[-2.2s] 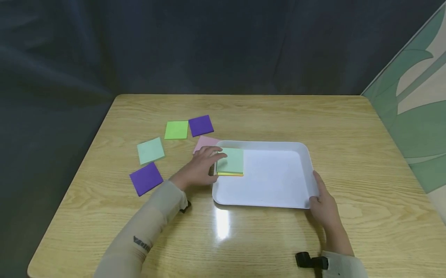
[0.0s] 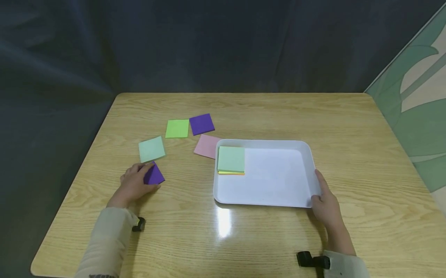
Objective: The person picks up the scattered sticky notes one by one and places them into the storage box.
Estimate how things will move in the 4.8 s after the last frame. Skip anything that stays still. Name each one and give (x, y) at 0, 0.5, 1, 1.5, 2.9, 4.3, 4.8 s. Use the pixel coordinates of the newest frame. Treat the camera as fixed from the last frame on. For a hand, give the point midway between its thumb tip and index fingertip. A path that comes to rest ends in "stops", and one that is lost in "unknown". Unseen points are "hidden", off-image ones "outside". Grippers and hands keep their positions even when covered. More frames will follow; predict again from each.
purple sticky note pad: (150, 176) (154, 178) (154, 180) (158, 177) (212, 160) (236, 161) (234, 161)
left hand: (161, 174) (166, 176) (165, 178) (169, 174) (223, 158) (247, 164) (246, 164)

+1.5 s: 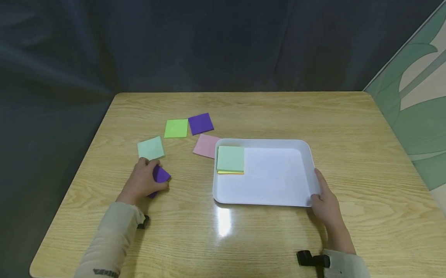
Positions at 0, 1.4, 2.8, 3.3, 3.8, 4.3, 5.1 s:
purple sticky note pad: (157, 178) (211, 159) (235, 160) (234, 160) (233, 161) stops
left hand: (168, 175) (222, 158) (246, 164) (245, 164) (245, 165) (240, 160) (219, 149)

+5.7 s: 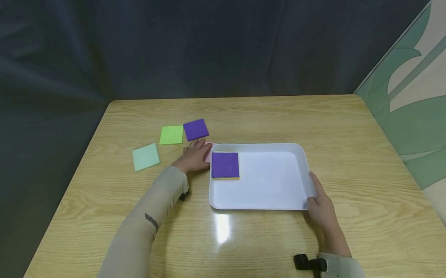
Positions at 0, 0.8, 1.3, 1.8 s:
left hand: (217, 153) (216, 153) (211, 160) (209, 163)

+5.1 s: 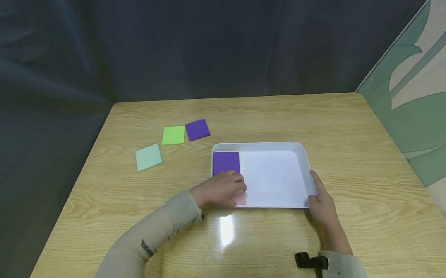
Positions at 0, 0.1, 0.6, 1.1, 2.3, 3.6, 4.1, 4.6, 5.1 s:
mint green sticky note pad: (148, 157) (148, 157) (148, 157) (148, 157) (148, 157) (151, 155) (152, 155) (154, 159) (163, 161)
left hand: (245, 196) (242, 193) (233, 189) (232, 194) (192, 164) (165, 160) (163, 154) (165, 157) (173, 159)

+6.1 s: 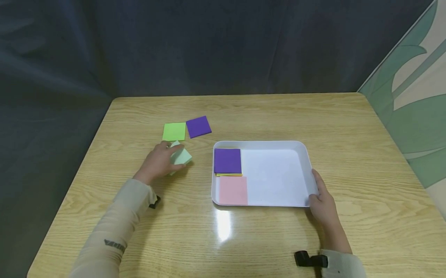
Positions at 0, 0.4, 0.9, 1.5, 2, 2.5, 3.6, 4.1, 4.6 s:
mint green sticky note pad: (178, 156) (185, 157) (198, 158) (211, 162) (220, 167) (227, 169) (237, 184) (237, 187) (235, 189)
left hand: (189, 156) (196, 157) (208, 160) (221, 166) (230, 172) (237, 175) (251, 190) (250, 192) (246, 192)

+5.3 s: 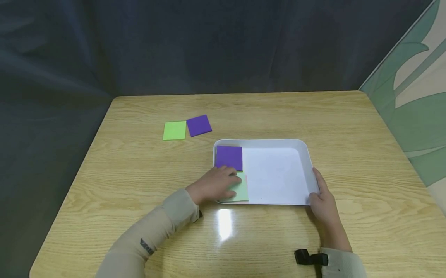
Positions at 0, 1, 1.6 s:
left hand: (244, 188) (216, 154) (196, 146)

